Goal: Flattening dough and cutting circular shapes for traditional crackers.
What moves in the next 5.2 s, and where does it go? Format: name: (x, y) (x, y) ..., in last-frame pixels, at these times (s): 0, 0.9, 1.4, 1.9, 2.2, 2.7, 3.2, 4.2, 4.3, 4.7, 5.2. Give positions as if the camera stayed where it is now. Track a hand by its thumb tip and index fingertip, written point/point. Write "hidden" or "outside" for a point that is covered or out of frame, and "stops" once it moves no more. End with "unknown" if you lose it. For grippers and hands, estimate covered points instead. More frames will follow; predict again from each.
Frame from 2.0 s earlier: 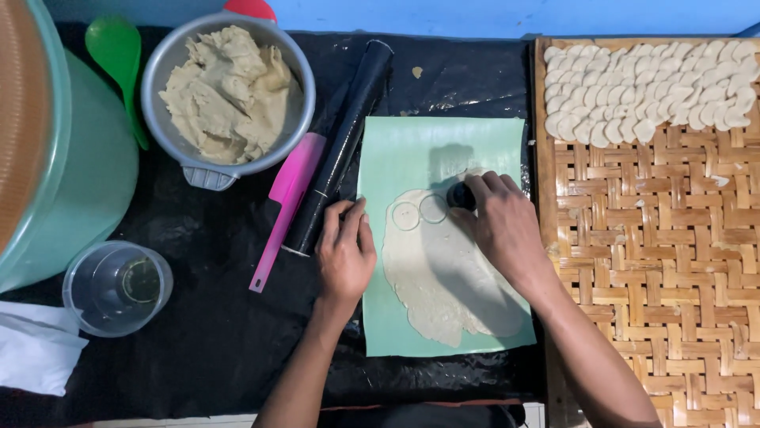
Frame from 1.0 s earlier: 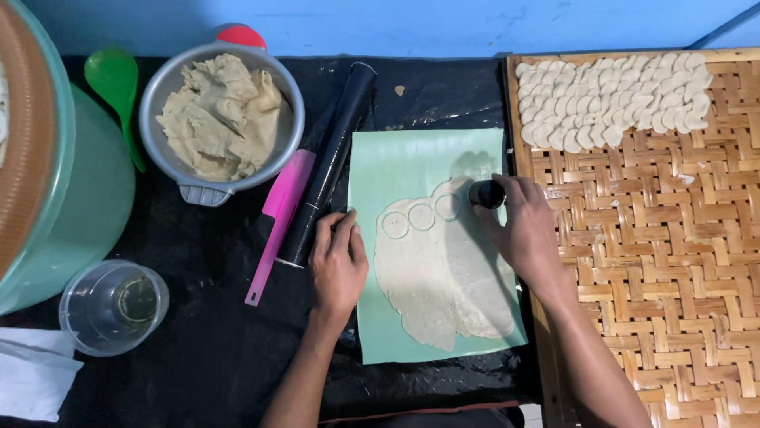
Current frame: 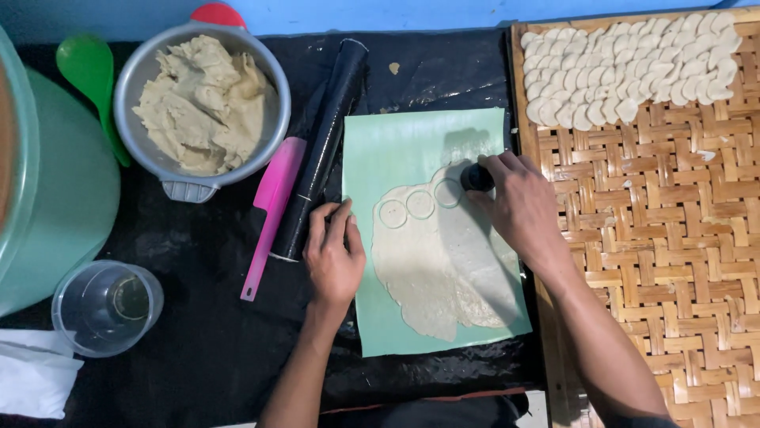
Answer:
small black round cutter: (476, 178) (393, 243) (382, 244) (382, 244) (386, 243) (420, 236) (413, 235) (413, 234) (416, 234) (455, 227) (444, 225)
right hand: (466, 198)/(484, 170) (394, 262)/(397, 221) (388, 263)/(385, 229) (389, 262)/(387, 230) (389, 261)/(386, 222) (415, 256)/(421, 215) (413, 251)/(421, 212) (410, 252)/(423, 224) (416, 251)/(425, 218) (450, 245)/(463, 204) (435, 243)/(457, 210)

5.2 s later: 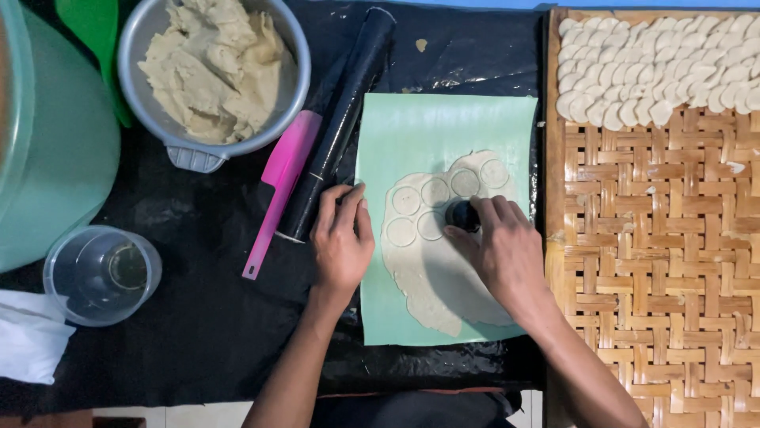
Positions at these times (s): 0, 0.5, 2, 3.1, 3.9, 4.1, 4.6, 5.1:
small black round cutter: (462, 215) (462, 216) (495, 204) (529, 213) (491, 235) (440, 231) (418, 221) (418, 221)
green mat with flattened dough: (445, 219) (445, 219) (445, 219) (445, 219) (456, 194) (458, 180) stops
left hand: (362, 203)/(363, 186) (362, 203)/(362, 187) (361, 204)/(363, 187) (367, 218)/(358, 191) (404, 317)/(358, 274) (409, 306)/(361, 270) (399, 291)/(381, 295) (377, 254)/(370, 268)
right hand: (451, 233)/(476, 201) (450, 234)/(473, 210) (482, 219)/(508, 199) (521, 219)/(542, 208) (483, 251)/(509, 224) (437, 248)/(456, 204) (412, 240)/(427, 206) (412, 241)/(428, 209)

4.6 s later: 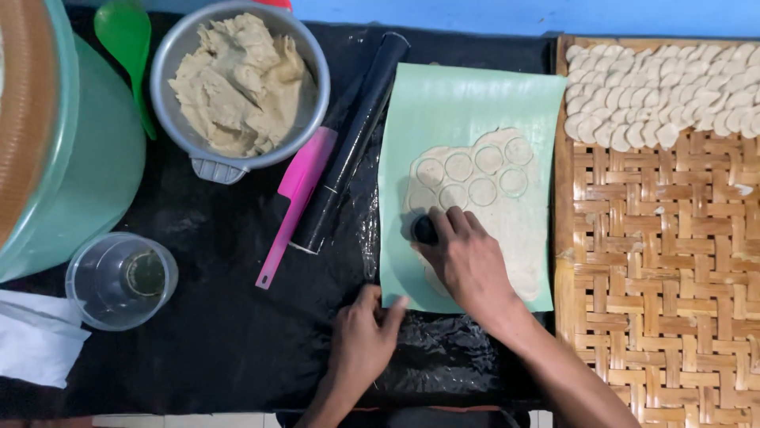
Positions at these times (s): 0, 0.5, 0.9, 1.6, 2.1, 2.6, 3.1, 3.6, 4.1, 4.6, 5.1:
small black round cutter: (424, 229) (425, 230) (423, 230) (458, 232) (455, 228) (453, 230) (470, 221) (498, 225) (489, 225) (489, 225) (520, 217)
left hand: (406, 298)/(388, 304) (384, 263)/(377, 278) (384, 252)/(373, 275) (383, 255)/(371, 280) (383, 256)/(372, 279) (383, 255)/(372, 278) (383, 256)/(370, 278) (384, 256)/(373, 278) (385, 255)/(375, 276) (385, 257)/(376, 276) (372, 267)/(374, 262)
right hand: (418, 248)/(433, 215) (419, 250)/(434, 218) (416, 248)/(436, 222) (453, 249)/(464, 212) (442, 243)/(465, 218) (444, 244)/(461, 218) (452, 237)/(475, 209) (488, 243)/(507, 203) (480, 242)/(498, 211) (479, 242)/(501, 215) (504, 233)/(529, 207)

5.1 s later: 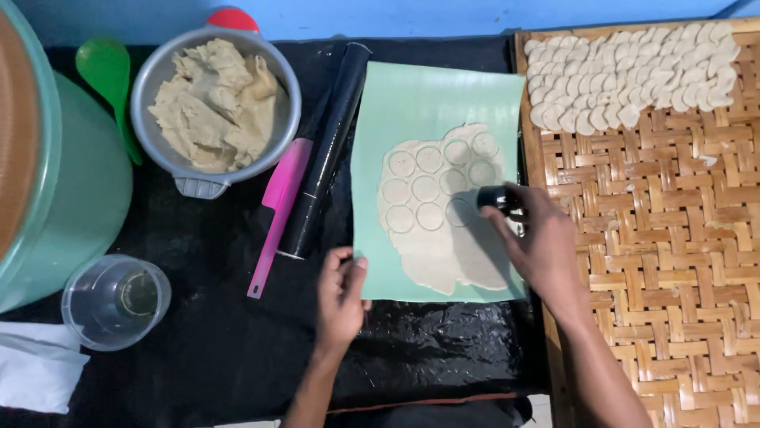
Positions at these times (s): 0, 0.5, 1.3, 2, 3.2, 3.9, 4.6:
small black round cutter: (495, 200) (481, 211) (467, 198) (510, 182) (398, 219) (399, 218) (426, 199)
green mat with flattened dough: (438, 184) (418, 179) (420, 176) (418, 182) (426, 159) stops
left hand: (363, 262)/(364, 258) (330, 259)/(339, 245) (353, 265)/(339, 242) (353, 270)/(341, 246) (396, 273)/(341, 235) stops
right hand: (482, 216)/(503, 190) (472, 227)/(488, 188) (455, 216)/(477, 198) (493, 193)/(513, 177) (398, 235)/(400, 199) (398, 238)/(405, 207) (412, 215)/(434, 188)

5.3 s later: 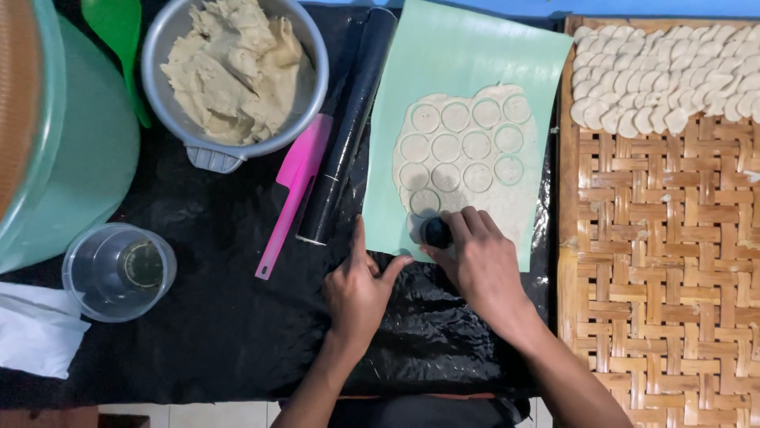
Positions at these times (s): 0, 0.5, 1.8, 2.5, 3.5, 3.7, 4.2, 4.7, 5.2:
small black round cutter: (436, 232) (434, 231) (459, 211) (455, 211) (484, 239) (479, 239) (476, 237) (476, 237) (505, 216)
right hand: (424, 249)/(444, 215) (427, 249)/(443, 218) (453, 230)/(469, 190) (443, 229)/(464, 204) (480, 259)/(492, 217) (475, 258)/(487, 219) (463, 256)/(485, 232) (461, 252)/(489, 234) (496, 232)/(514, 194)

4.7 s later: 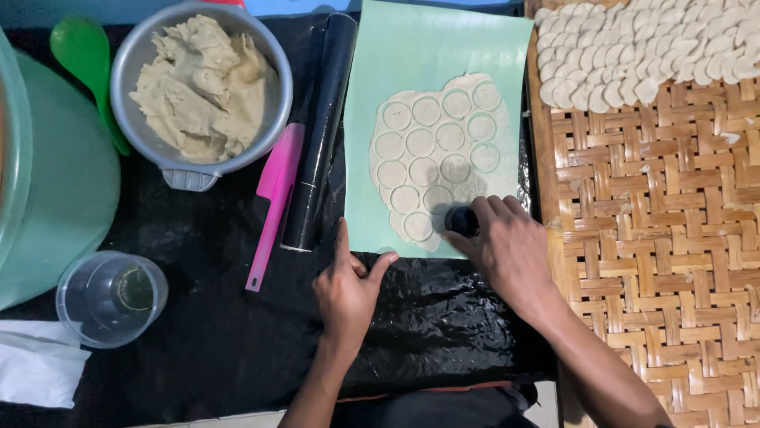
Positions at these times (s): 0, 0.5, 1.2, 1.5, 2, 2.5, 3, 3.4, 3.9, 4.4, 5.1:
small black round cutter: (461, 221) (486, 197) (471, 197) (470, 196) (471, 195) (507, 234) (492, 237) (491, 239) (521, 224) (504, 212) (500, 207)
right hand: (448, 238)/(473, 217) (480, 214)/(493, 174) (469, 216)/(481, 174) (463, 214)/(483, 194) (455, 210)/(489, 196) (498, 254)/(517, 218) (484, 254)/(505, 228) (476, 256)/(503, 236) (508, 244)/(528, 208) (502, 235)/(510, 191) (490, 223)/(509, 198)

